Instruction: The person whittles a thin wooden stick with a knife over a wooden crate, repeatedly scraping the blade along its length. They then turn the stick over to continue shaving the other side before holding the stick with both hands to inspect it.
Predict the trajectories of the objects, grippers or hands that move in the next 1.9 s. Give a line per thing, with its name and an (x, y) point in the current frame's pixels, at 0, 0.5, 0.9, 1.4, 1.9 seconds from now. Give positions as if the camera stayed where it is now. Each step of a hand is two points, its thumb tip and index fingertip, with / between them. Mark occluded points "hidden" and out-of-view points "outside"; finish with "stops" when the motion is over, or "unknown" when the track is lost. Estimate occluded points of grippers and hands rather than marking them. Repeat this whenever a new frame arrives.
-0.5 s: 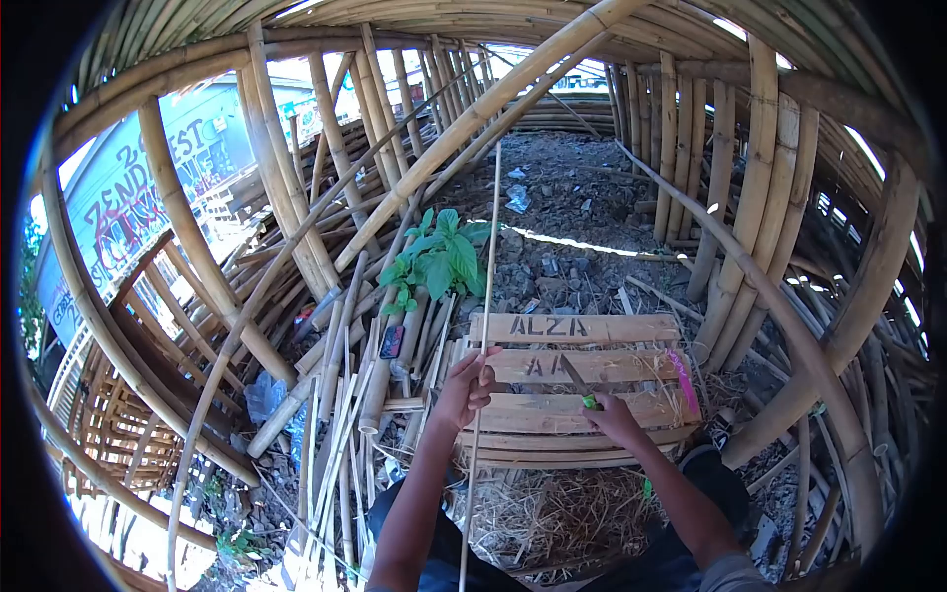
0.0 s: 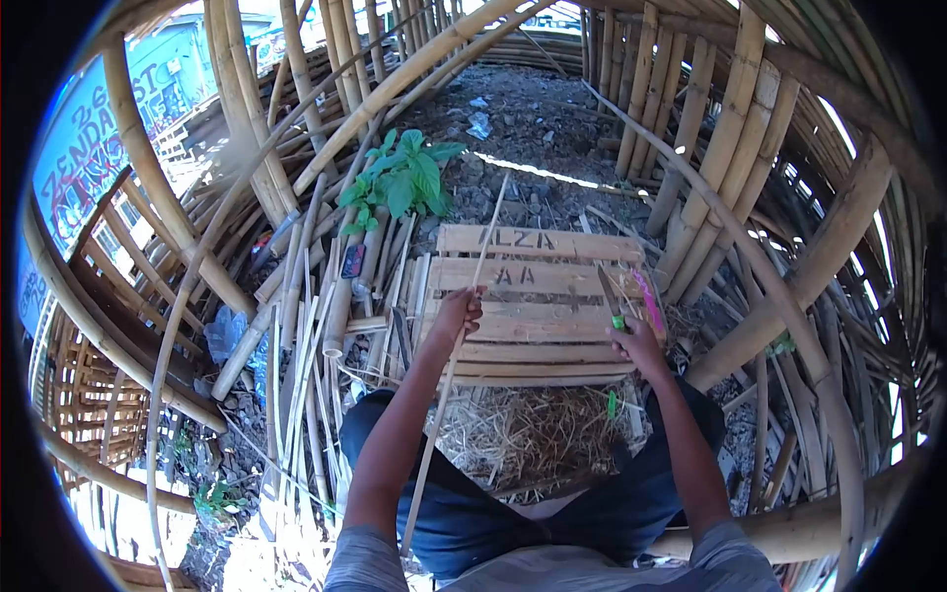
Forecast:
thin wooden stick: (457, 346) (463, 352) (477, 349) (509, 395) (517, 393)
knife with green handle: (614, 309) (590, 283) (588, 318) (598, 338) (584, 382)
left hand: (472, 287)/(485, 288) (479, 314)/(492, 313) (475, 352)/(489, 350) (509, 392)/(522, 391) (509, 412)/(512, 428)
right hand: (607, 329)/(612, 335) (591, 307)/(597, 308) (592, 333)/(597, 333) (599, 354)/(605, 352) (586, 393)/(596, 393)

